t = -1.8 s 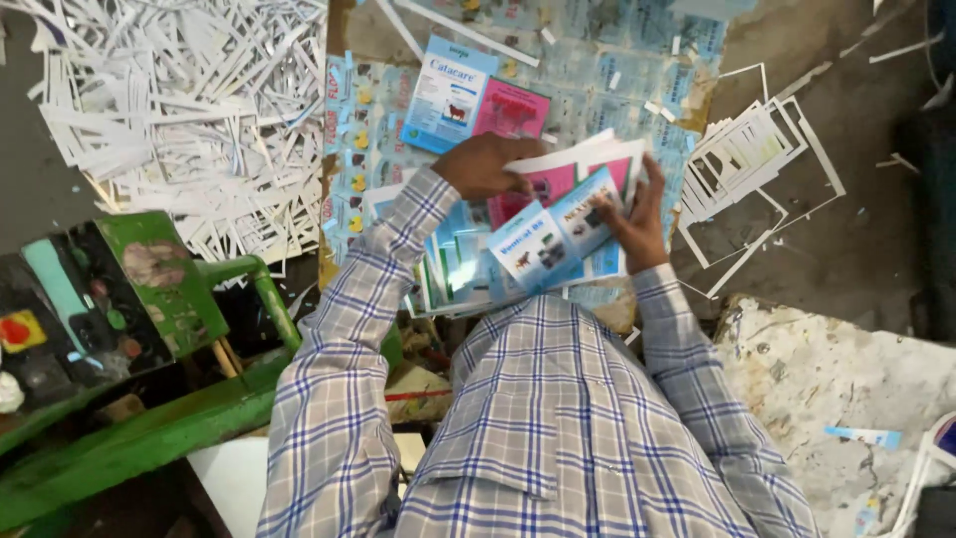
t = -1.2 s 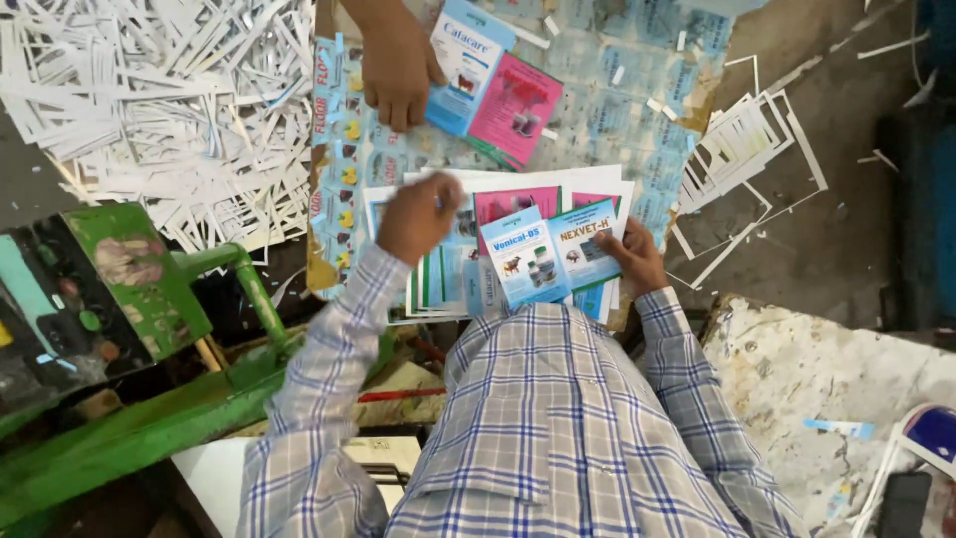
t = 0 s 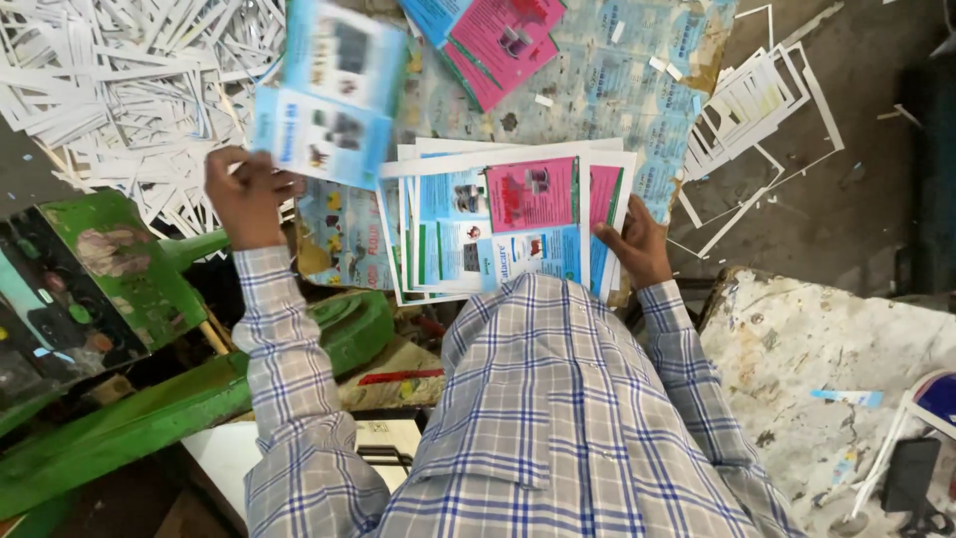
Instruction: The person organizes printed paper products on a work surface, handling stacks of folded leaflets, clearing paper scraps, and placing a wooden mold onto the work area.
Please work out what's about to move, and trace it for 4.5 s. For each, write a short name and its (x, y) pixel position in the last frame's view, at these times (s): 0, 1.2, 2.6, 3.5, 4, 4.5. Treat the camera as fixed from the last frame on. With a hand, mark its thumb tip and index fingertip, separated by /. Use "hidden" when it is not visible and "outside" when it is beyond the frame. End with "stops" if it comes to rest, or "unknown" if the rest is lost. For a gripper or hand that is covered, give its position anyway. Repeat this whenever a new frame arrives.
stack of white-bordered printed sheets: (505, 221) (505, 221) (521, 216) (538, 205) (553, 202) (520, 224)
pink and blue Catacare leaflet: (535, 224) (566, 235) (473, 34) (467, 26) stops
left hand: (277, 162)/(262, 160) (523, 231)/(525, 207) (435, 14)/outside (528, 221)/(489, 159) (494, 190)/(472, 140) (457, 217)/(440, 194)
right hand: (598, 229)/(609, 196) (679, 236)/(680, 229) (568, 209)/(598, 144) (593, 191)/(600, 148) (625, 226)/(651, 195) (582, 233)/(598, 200)

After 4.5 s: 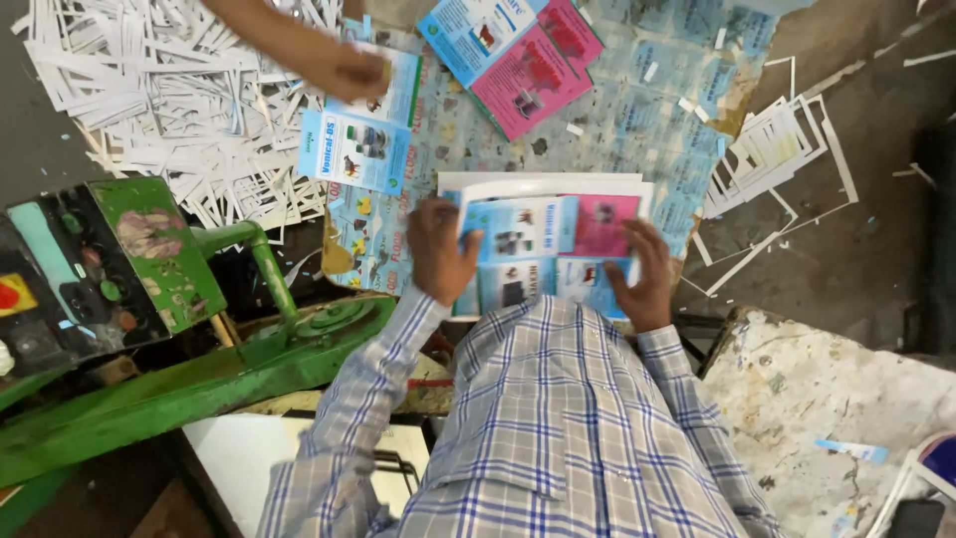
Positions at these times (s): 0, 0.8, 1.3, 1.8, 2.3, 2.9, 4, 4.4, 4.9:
stack of white-bordered printed sheets: (545, 247) (533, 250) (540, 253) (543, 255) (564, 250) (545, 251) (507, 236) stops
bunch of blue Vonical/Nexvet leaflets: hidden hidden (511, 283) (483, 272) (494, 273) (476, 270) (670, 207) (596, 216) (592, 229)
left hand: (478, 234)/(464, 211) (487, 247)/(466, 211) (472, 279)/(477, 258) (459, 258)/(468, 241) (460, 257)/(467, 239) (462, 267)/(475, 244) (464, 216)/(461, 193) (472, 232)/(436, 183) (492, 254)/(457, 194)
right hand: (599, 260)/(617, 230) (557, 266)/(570, 229) (562, 271)/(571, 229) (560, 262)/(561, 230) (584, 271)/(605, 243) (586, 231)/(574, 215) (686, 238)/(694, 225) (627, 226)/(627, 211) (626, 236)/(626, 222)

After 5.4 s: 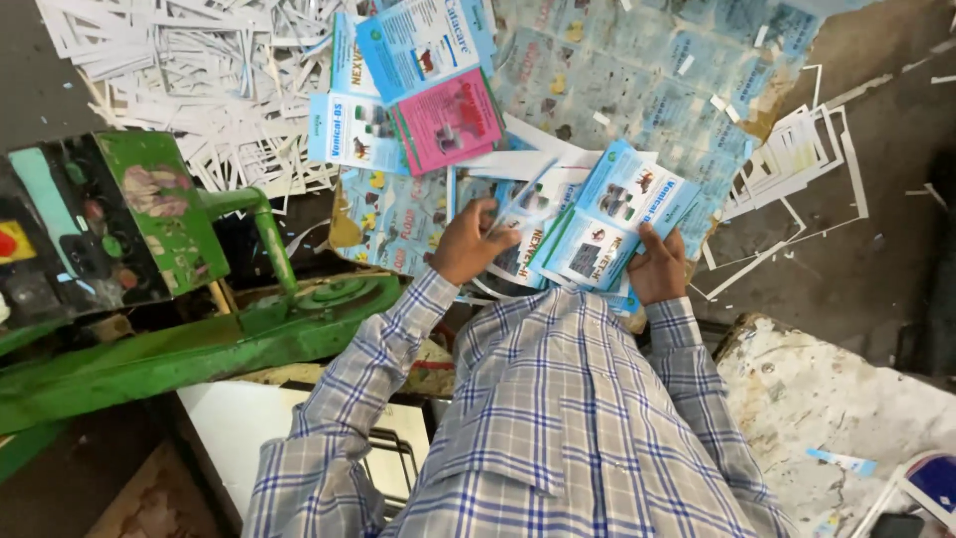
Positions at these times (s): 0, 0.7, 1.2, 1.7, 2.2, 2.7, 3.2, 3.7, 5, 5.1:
stack of white-bordered printed sheets: (530, 217) (541, 217) (608, 218) (594, 242) (544, 207) hidden hidden hidden hidden hidden
bunch of blue Vonical/Nexvet leaflets: (612, 220) (621, 225) (620, 224) (661, 258) (615, 228) (602, 211) (697, 269) (700, 268) (379, 189) (379, 189)
white paper frame offcuts: hidden hidden hidden hidden (511, 134) (515, 175) (585, 196) (590, 190) stops
left hand: (516, 239)/(489, 202) (534, 238)/(506, 205) (515, 240)/(500, 207) (487, 224)/(479, 196) (462, 204)/(448, 187) (559, 196)/(546, 177) (551, 227)/(538, 190) (640, 244)/(644, 203) (335, 236)/(327, 224) (344, 233)/(335, 218)
right hand: (646, 229)/(647, 212) (648, 232)/(647, 210) (645, 228)/(646, 217) (683, 247)/(675, 210) (631, 208)/(630, 209) (638, 227)/(640, 209) (715, 272)/(718, 251) (681, 285)/(697, 253) (693, 271)/(702, 262) (695, 270)/(706, 262)

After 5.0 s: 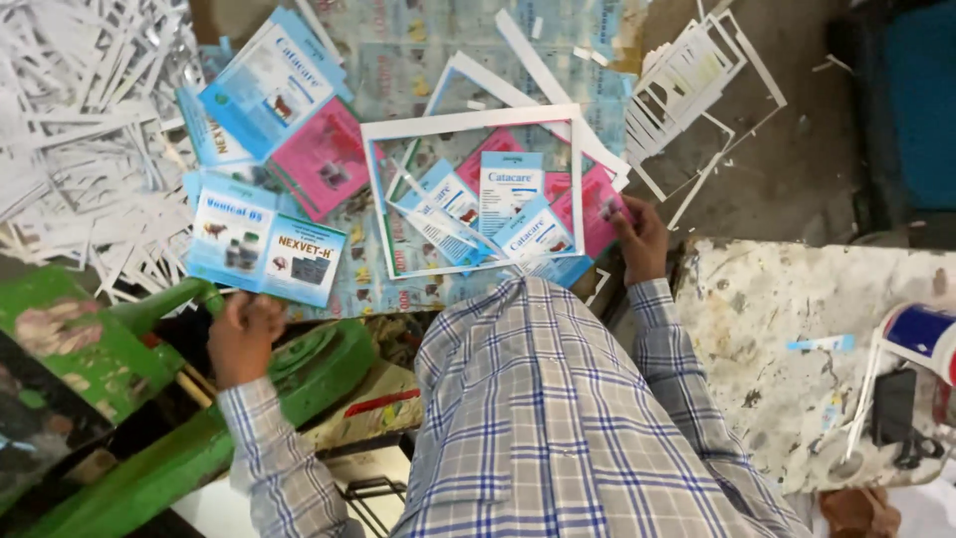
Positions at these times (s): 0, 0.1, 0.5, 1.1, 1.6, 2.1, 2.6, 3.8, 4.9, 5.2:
bunch of pink and blue Catacare leaflets: (515, 209) (515, 209) (524, 207) (579, 223) (608, 215) (422, 103) (483, 169) (581, 227) (489, 249) (493, 238)
white paper frame offcuts: (475, 179) (475, 179) (475, 179) (475, 179) (603, 184) (672, 164) (710, 83) hidden hidden hidden
left hand: (260, 302)/(248, 292) (262, 297)/(248, 285) (499, 196)/(481, 143) (544, 216)/(523, 167) (525, 221)/(507, 194) (363, 143)/(310, 90) (412, 189)/(389, 177) (507, 188)/(487, 152) (300, 124)/(246, 74) (291, 80)/(248, 10)
right hand: (615, 212)/(621, 200) (615, 210)/(624, 199) (602, 197)/(608, 186) (611, 194)/(621, 182) (684, 169)/(689, 153) (798, 177)/(832, 155) (691, 154)/(725, 127) (646, 199)/(641, 168) (581, 198)/(590, 169) (571, 201)/(576, 183)

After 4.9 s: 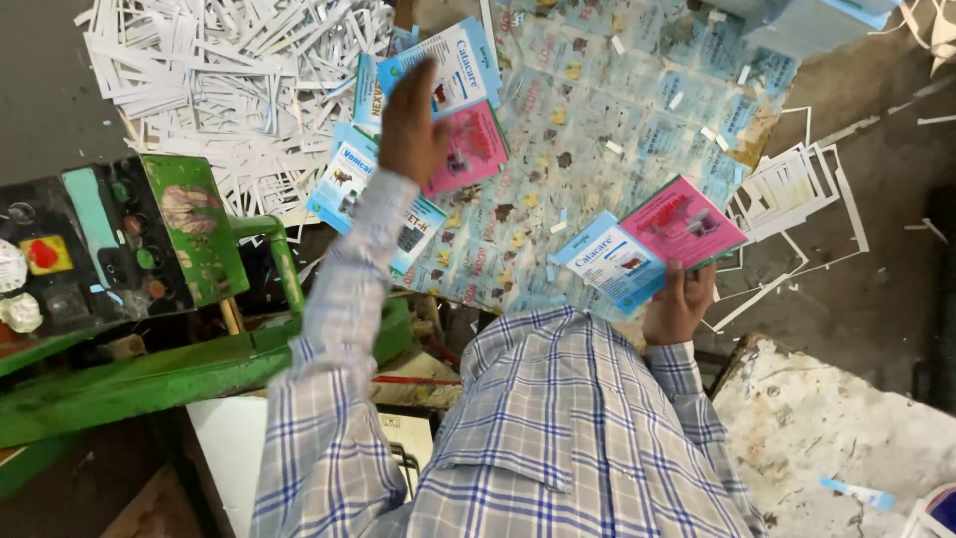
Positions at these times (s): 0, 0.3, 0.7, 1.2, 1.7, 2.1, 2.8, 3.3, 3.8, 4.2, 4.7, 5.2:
pink and blue Catacare leaflet: (448, 108) (457, 111) (457, 116) (477, 131) (643, 217) (663, 231) (645, 237) (642, 234) (656, 231) (647, 229) (662, 236) (652, 230)
bunch of pink and blue Catacare leaflets: (650, 247) (634, 246) (636, 243) (645, 237) (670, 218) (676, 230) (643, 237) (640, 234) (654, 232) (646, 229) (659, 236) (650, 230)
left hand: (454, 115)/(436, 62) (452, 80)/(446, 16) (453, 91)/(436, 23) (478, 114)/(480, 70) (599, 206)/(588, 174) (615, 227)/(604, 184) (591, 224)/(601, 200) (592, 218)/(599, 201) (631, 231)/(645, 220) (623, 249)/(634, 240) (625, 232)/(640, 227) (631, 233)/(655, 206)
right hand: (674, 260)/(690, 238) (661, 262)/(670, 248) (661, 258)/(669, 246) (668, 259)/(678, 241) (681, 280)/(673, 252) (740, 287)/(725, 250) (674, 257)/(692, 238) (648, 245)/(669, 227) (657, 241)/(662, 229) (642, 241)/(647, 233) (692, 244)/(696, 235) (682, 265)/(732, 227)

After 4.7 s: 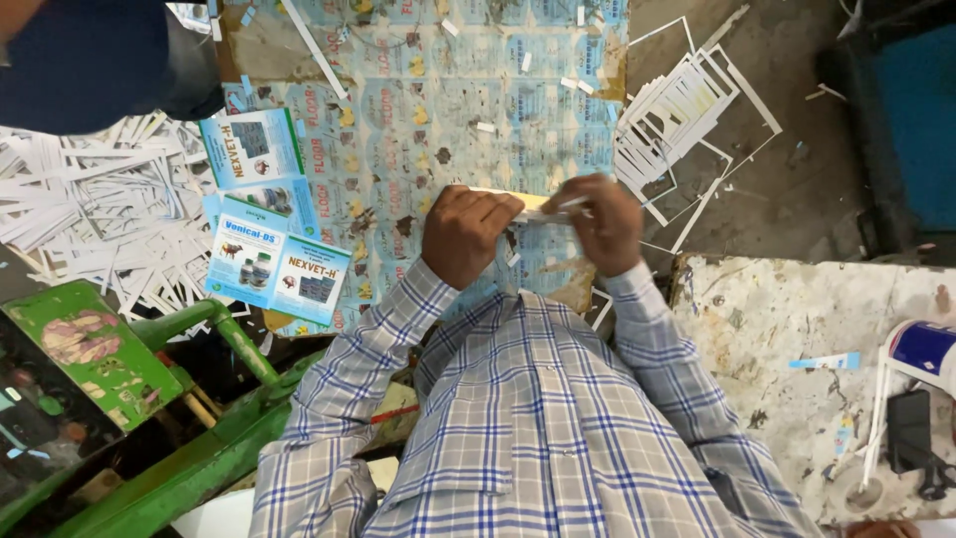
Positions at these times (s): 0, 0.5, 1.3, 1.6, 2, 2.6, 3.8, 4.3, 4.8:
pink and blue Catacare leaflet: (530, 206) (519, 206) (507, 151) (521, 178) (530, 124) outside stops
bunch of blue Vonical/Nexvet leaflets: (278, 265) (278, 265) (278, 265) (278, 265) (278, 265) (278, 265) (278, 265) (357, 195) (431, 205)
bunch of pink and blue Catacare leaflets: (530, 206) (519, 206) (507, 151) (521, 178) (530, 124) outside stops
left hand: (506, 210)/(517, 201) (512, 209)/(521, 177) (474, 190)/(478, 175) (471, 191)/(467, 170) (483, 111)/(481, 93) (441, 102)/(429, 76) (241, 260)/(226, 267) (329, 211)/(319, 182) (392, 228)/(379, 196)
right hand: (568, 201)/(569, 190) (576, 221)/(609, 168) (590, 192)/(574, 157) (567, 186)/(560, 149) (632, 165)/(611, 144) (617, 213)/(602, 201) (582, 225)/(563, 212) (505, 232)/(513, 179) (485, 218)/(497, 175)

